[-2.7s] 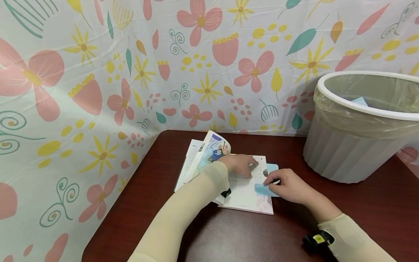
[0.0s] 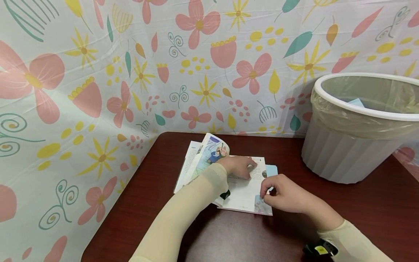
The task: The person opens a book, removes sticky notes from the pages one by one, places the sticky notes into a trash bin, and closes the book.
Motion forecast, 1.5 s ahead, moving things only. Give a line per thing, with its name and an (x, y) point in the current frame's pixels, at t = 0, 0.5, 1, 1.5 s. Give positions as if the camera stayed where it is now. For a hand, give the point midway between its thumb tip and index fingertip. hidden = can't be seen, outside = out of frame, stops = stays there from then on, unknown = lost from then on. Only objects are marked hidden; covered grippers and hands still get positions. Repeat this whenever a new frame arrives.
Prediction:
blue sticky note: (263, 202) (264, 203) (266, 199) (290, 172)
right hand: (270, 198) (271, 195) (271, 189) (290, 160)

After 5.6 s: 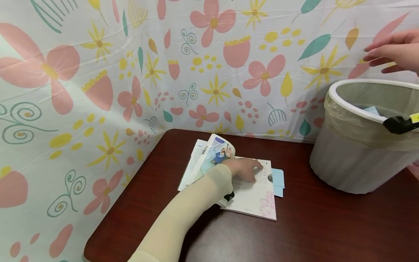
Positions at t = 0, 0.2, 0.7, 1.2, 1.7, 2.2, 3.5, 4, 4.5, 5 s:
right hand: (374, 51) (363, 57) (329, 102) (294, 142) (279, 161) (275, 167) (281, 162) (282, 159) (276, 154) (262, 152)

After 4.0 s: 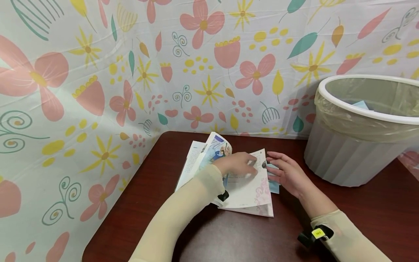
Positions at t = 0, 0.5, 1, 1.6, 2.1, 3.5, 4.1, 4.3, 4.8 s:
left hand: (265, 165) (258, 162) (244, 163) (229, 170) (223, 168) (200, 163) (210, 165) (213, 166) (220, 165)
right hand: (276, 156) (270, 152) (256, 150) (236, 157) (227, 170) (222, 192) (221, 196) (222, 196) (225, 193)

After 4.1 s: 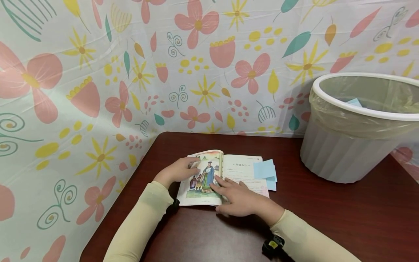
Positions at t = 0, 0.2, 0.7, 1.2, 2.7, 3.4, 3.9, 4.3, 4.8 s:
left hand: (208, 164) (210, 165) (217, 164) (225, 164) (241, 156) (254, 160) (260, 168) (263, 171) (263, 172)
right hand: (219, 195) (219, 195) (222, 192) (224, 191) (258, 167) (267, 164) (272, 164) stops

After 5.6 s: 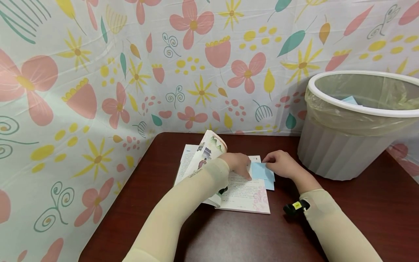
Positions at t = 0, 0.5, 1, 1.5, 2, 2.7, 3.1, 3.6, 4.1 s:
blue sticky note: (262, 171) (262, 172) (263, 173) (263, 175) (263, 177) (264, 179) (265, 178) (265, 175) (276, 164)
right hand: (272, 164) (271, 165) (271, 166) (269, 168) (267, 171) (267, 174) (267, 171) (267, 167) (276, 154)

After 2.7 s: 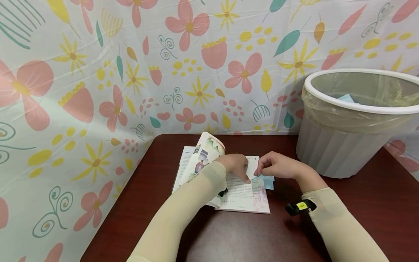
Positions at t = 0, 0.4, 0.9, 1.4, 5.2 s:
blue sticky note: (263, 178) (264, 177) (264, 174) (275, 163) hidden
right hand: (266, 174) (266, 171) (266, 166) (274, 153) unknown

